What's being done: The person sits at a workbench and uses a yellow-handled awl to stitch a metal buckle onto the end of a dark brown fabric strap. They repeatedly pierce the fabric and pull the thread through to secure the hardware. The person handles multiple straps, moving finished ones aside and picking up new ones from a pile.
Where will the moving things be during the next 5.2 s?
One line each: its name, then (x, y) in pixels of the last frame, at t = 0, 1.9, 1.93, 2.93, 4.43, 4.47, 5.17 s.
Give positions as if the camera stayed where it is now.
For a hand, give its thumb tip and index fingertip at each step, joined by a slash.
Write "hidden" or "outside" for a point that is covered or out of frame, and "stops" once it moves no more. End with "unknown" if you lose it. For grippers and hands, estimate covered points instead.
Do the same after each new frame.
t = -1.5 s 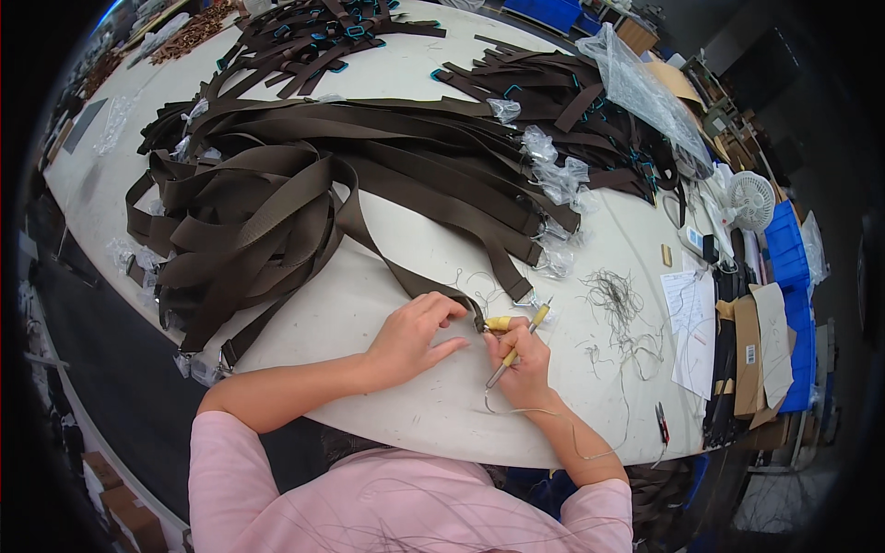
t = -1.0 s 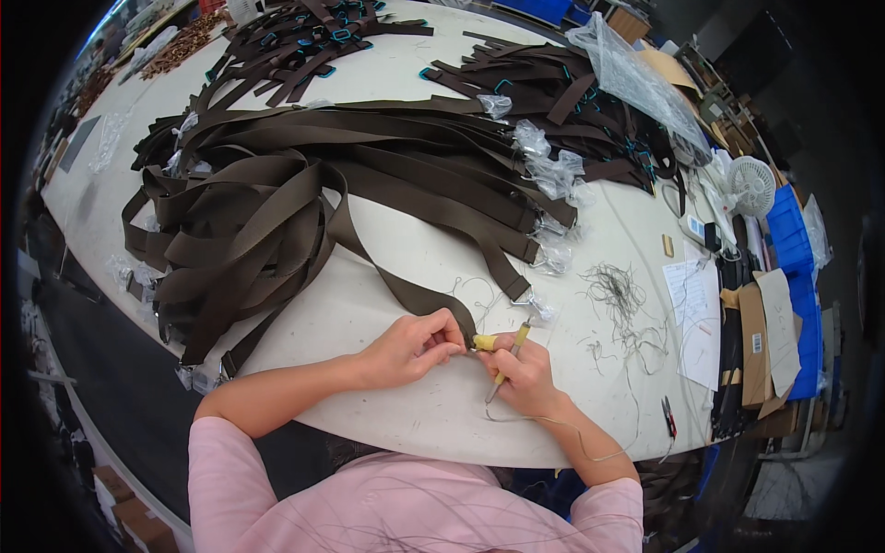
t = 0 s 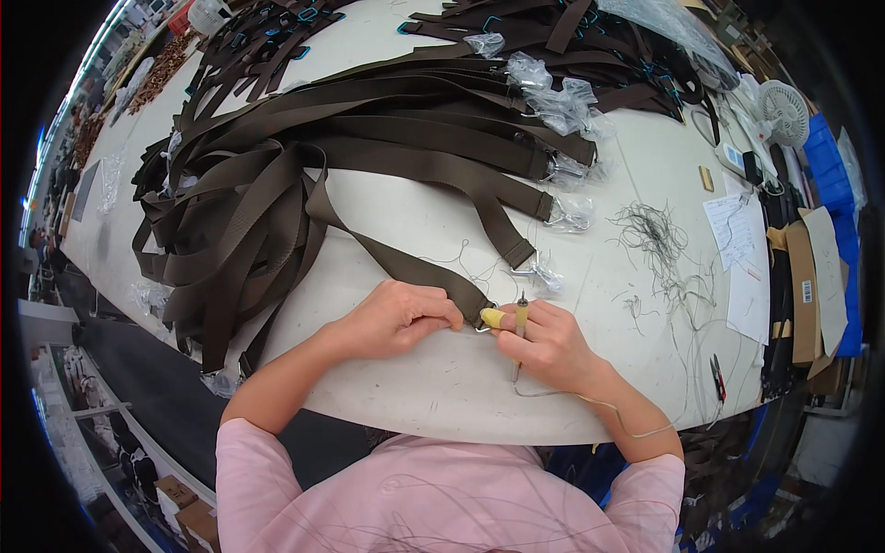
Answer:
yellow-handled corded awl tool: (520, 333) (550, 299) (549, 298) (539, 301) (537, 305) (537, 305) (555, 282)
dark brown strap with metal clasp: (358, 236) (367, 257) stops
left hand: (441, 325)/(453, 326) (479, 300)/(477, 299) (480, 300)/(477, 300) (477, 295)/(475, 297) (470, 318)/(467, 314) (470, 318)/(467, 314) (477, 298)/(474, 294)
right hand: (505, 342)/(505, 341) (535, 267)/(524, 312) (533, 267)/(523, 310) (520, 269)/(515, 311) (518, 274)/(506, 313) (518, 275)/(506, 313) (545, 249)/(528, 287)

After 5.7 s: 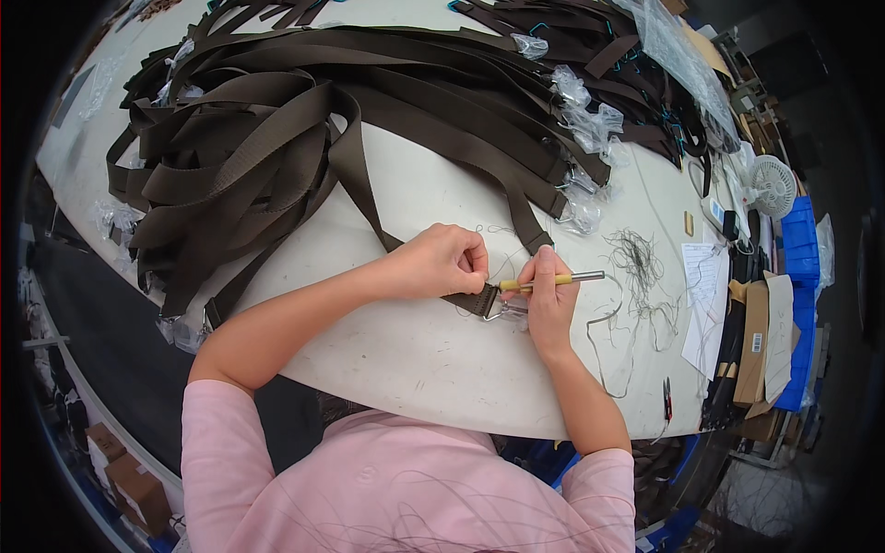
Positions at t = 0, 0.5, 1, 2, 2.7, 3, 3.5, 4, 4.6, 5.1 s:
yellow-handled corded awl tool: (550, 281) (569, 300) (543, 295) (539, 293) (571, 299) (566, 303) (516, 285) (586, 287) (538, 302) (533, 302)
dark brown strap with metal clasp: (375, 221) (376, 242) (368, 227) (370, 228) (380, 224) (413, 179) (368, 203) (366, 210) stops
left hand: (476, 282)/(472, 280) (465, 307)/(475, 268) (463, 289)/(468, 280) (456, 299)/(467, 290) (434, 307)/(467, 287) (423, 257)/(450, 231) (460, 283)/(473, 260) (471, 272)/(466, 267) (456, 289)/(468, 283) (456, 289)/(464, 280)
right hand: (547, 249)/(524, 279) (580, 265)/(548, 297) (540, 264)/(516, 297) (532, 262)/(511, 293) (560, 274)/(543, 256) (524, 289)/(548, 283) (503, 290)/(509, 281) (610, 283)/(559, 258) (538, 268)/(507, 304) (532, 267)/(501, 300)

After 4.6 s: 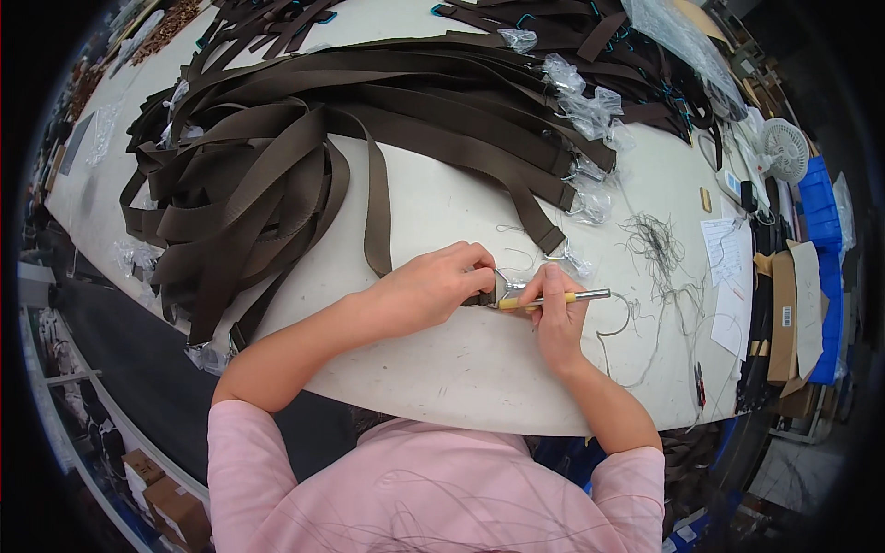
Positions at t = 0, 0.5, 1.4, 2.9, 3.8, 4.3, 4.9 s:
yellow-handled corded awl tool: (555, 299) (549, 299) (553, 295) (553, 286) (548, 284) (569, 282) (552, 283)
left hand: (471, 293)/(482, 286) (471, 293)/(478, 283) (464, 288)/(479, 277) (477, 286)/(473, 281) (482, 323)/(478, 288) (479, 307)/(480, 295) (477, 294)/(477, 291)
right hand: (550, 264)/(524, 303) (544, 263)/(517, 300) (555, 260)/(530, 297) (558, 252)/(528, 290) (547, 248)/(522, 287) (580, 249)/(551, 283) (551, 249)/(527, 288)

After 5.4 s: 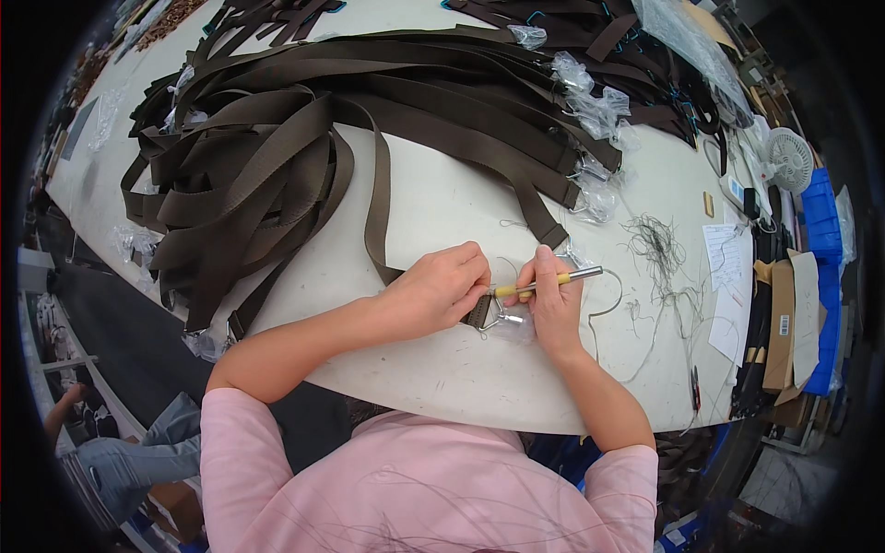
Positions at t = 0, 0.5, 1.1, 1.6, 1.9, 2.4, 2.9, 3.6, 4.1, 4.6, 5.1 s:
yellow-handled corded awl tool: (549, 282) (571, 277) (556, 281) (548, 280) (546, 279) (545, 280) (575, 260) (546, 252) stops
dark brown strap with metal clasp: (378, 221) (377, 222) (370, 199) (364, 200) (364, 201) (361, 203) (368, 202) (388, 192) (395, 191) stops
left hand: (477, 289)/(478, 285) (470, 312)/(468, 296) (460, 301)/(473, 296) (458, 297)/(468, 294) (457, 296)/(469, 293) (459, 295)/(467, 293) (475, 274)/(476, 264) (463, 273)/(460, 264) stops
right hand: (543, 247)/(521, 286) (580, 242)/(553, 280) (556, 246)/(530, 287) (541, 245)/(523, 287) (540, 244)/(522, 286) (540, 244)/(522, 286) (589, 222)/(561, 261) (540, 218)/(516, 255) (538, 219)/(514, 256) (531, 219)/(510, 255) (529, 218)/(508, 253)

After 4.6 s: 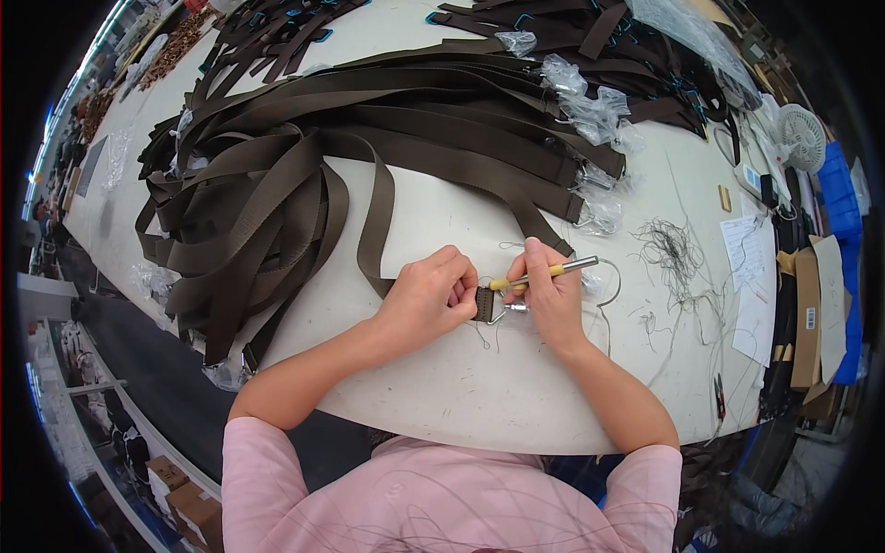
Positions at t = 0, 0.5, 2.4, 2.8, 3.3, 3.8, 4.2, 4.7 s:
yellow-handled corded awl tool: (545, 272) (542, 272) (650, 299) (663, 312) (545, 320) (551, 330) (550, 327) (555, 309)
dark brown strap with metal clasp: (373, 234) (374, 232) (454, 145) (397, 217) stops
dark brown strap with metal clasp: (472, 169) (472, 169) (472, 169) (384, 226) (365, 248) (355, 240) (355, 257) (356, 254)
left hand: (465, 296)/(465, 290) (464, 294)/(463, 286) (517, 210)/(547, 196) (462, 293)/(493, 278) (490, 319)/(497, 275) (452, 315)/(467, 302) (459, 348)/(475, 310) (471, 317)/(476, 286)
right hand: (530, 239)/(512, 277) (528, 239)/(510, 276) (630, 279)/(639, 272) (629, 290)/(644, 287) (513, 321)/(525, 315) (513, 329)/(528, 332) (519, 330)/(527, 326) (526, 313)/(537, 309)

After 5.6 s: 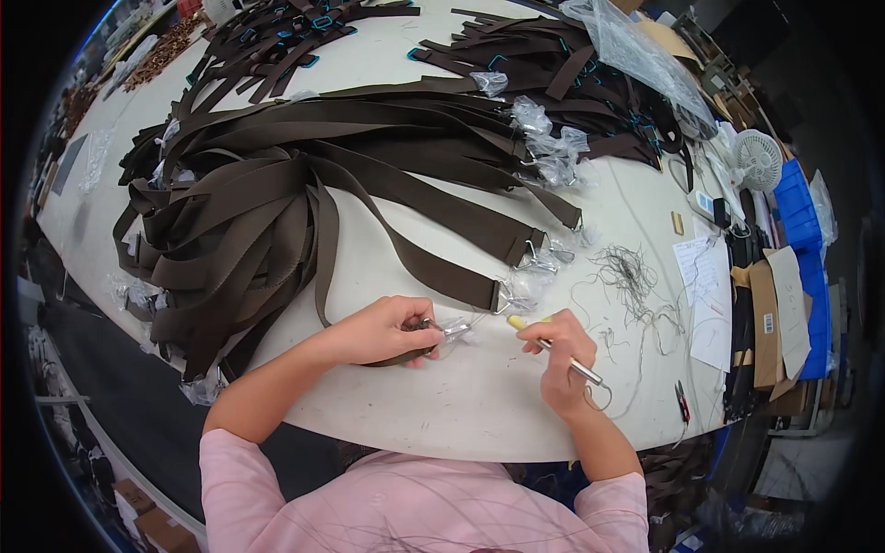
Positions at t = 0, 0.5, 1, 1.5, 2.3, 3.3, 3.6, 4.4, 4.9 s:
yellow-handled corded awl tool: (556, 351) (520, 360) (523, 359) (514, 346) (522, 326) (519, 348) (516, 349) (495, 338) (492, 341)
dark brown strap with metal clasp: (324, 276) (325, 277) (320, 275) (327, 281) (354, 255) (370, 256) stops
left hand: (441, 336)/(432, 340) (444, 336)/(431, 350) (438, 326)/(428, 338) (432, 348)/(448, 331) (437, 340)/(449, 321) (456, 349)/(450, 333) (448, 344)/(447, 341) (441, 338)/(437, 339) (444, 336)/(438, 338)
right hand: (558, 333)/(526, 332) (508, 342)/(492, 342) (511, 345)/(496, 344) (480, 345)/(477, 331) (487, 323)/(502, 332) (491, 344)/(506, 353) (494, 348)/(502, 351) (477, 355)/(482, 347) (479, 356)/(477, 343)

